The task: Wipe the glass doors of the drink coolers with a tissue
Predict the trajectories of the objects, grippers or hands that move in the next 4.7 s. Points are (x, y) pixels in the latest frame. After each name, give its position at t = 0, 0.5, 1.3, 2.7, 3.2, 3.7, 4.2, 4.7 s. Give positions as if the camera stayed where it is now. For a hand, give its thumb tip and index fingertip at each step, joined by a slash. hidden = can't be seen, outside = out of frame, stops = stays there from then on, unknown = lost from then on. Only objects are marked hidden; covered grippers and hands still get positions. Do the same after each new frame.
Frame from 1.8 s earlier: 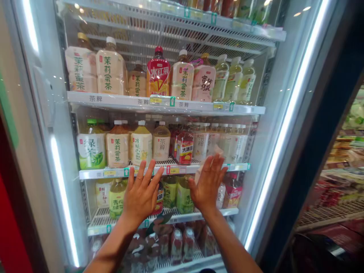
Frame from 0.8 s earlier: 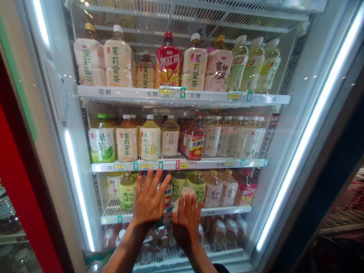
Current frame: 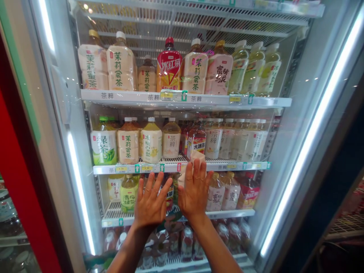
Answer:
white tissue: (192, 162) (192, 158) (223, 175) (171, 187) (146, 173) (148, 161) (157, 168) (179, 154)
left hand: (166, 196)/(171, 179) (166, 195)/(170, 180) (165, 196)/(171, 180) (156, 195)/(159, 179) (125, 192)/(122, 178) stops
right hand: (180, 185)/(190, 167) (175, 181)/(187, 163) (203, 187)/(222, 171) (180, 217)/(169, 191) (156, 209)/(144, 182) (146, 196)/(136, 167) (152, 206)/(146, 178) (168, 189)/(171, 160)

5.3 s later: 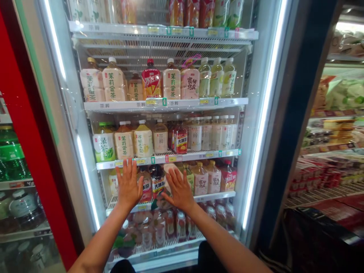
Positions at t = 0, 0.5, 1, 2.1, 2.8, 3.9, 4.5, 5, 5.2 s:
white tissue: (172, 172) (182, 172) (187, 172) (182, 162) (177, 147) (175, 174) (172, 193) (169, 200) (169, 170)
left hand: (141, 177)/(136, 163) (161, 174)/(165, 160) stops
right hand: (162, 189)/(167, 171) (171, 183)/(178, 168) (175, 185)/(184, 170) (172, 177)/(180, 162) (171, 163)/(176, 149) (169, 189)/(170, 178) (167, 203)/(166, 191) (165, 210)/(164, 199) (163, 188)/(164, 174)

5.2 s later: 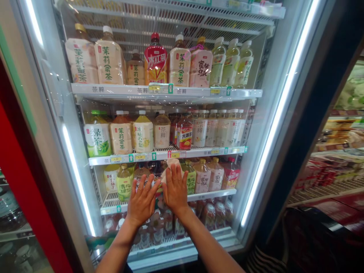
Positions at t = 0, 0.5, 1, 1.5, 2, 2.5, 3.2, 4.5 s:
white tissue: (171, 167) (187, 157) (242, 162) (238, 139) (206, 95) (159, 95) (161, 56) outside
right hand: (164, 186)/(166, 172) (172, 176)/(179, 162) (214, 174)/(234, 162) (212, 155)/(237, 136) (183, 133)/(192, 101) (149, 123)/(145, 85) (164, 101)/(154, 68) outside

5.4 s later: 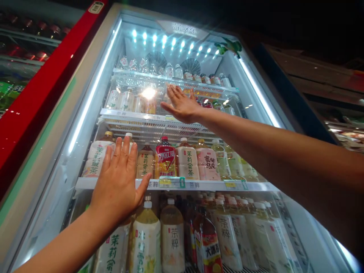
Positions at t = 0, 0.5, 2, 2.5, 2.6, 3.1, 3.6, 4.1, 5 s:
white tissue: (171, 98) (170, 108) (239, 126) (285, 139) (268, 150) (234, 173) (174, 132) (152, 96) (163, 112)
left hand: (148, 172)/(138, 140) (148, 184)/(138, 150) (205, 180)/(196, 148) (233, 185)/(223, 151) (234, 185)/(223, 151) (220, 187)/(211, 154) (148, 190)/(143, 154) (117, 175)/(106, 140) (123, 191)/(112, 152)
right hand: (152, 107)/(158, 89) (158, 127)/(162, 103) (223, 143)/(226, 117) (262, 152)/(278, 128) (255, 171)/(269, 140) (228, 196)/(227, 154) (177, 157)/(167, 126) (134, 115)/(138, 95) (152, 149)/(151, 116)

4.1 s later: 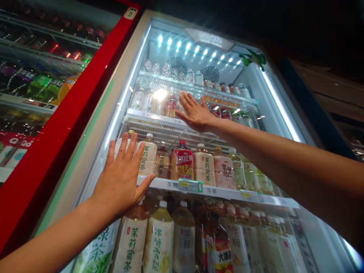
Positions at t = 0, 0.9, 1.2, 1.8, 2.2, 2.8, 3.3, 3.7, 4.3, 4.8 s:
white tissue: (184, 102) (197, 118) (216, 141) (232, 250) outside outside outside outside outside outside
left hand: (151, 172)/(148, 139) (158, 188)/(152, 150) (187, 219)/(186, 179) outside/(229, 234) outside/(212, 272) outside outside outside outside outside
right hand: (167, 118)/(169, 98) (183, 151)/(183, 120) (200, 180)/(208, 144) outside/(225, 245) outside outside outside outside outside outside

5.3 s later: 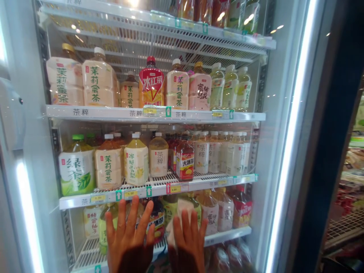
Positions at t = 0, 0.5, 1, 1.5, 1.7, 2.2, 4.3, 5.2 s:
white tissue: (182, 214) (181, 228) (182, 224) (188, 236) (192, 202) (198, 179) (138, 192) (84, 193)
left hand: (154, 222)/(150, 205) (155, 222)/(150, 205) (156, 221)/(151, 204) (156, 223)/(150, 204) (156, 222)/(151, 204) (154, 221)/(150, 205) (112, 239)/(105, 227) (109, 247)/(104, 229)
right hand: (169, 238)/(172, 218) (157, 253)/(167, 222) (156, 243)/(170, 225) (165, 245)/(176, 239) (174, 227)/(190, 200) (180, 213)/(194, 184) (135, 251)/(128, 200) (98, 258)/(79, 197)

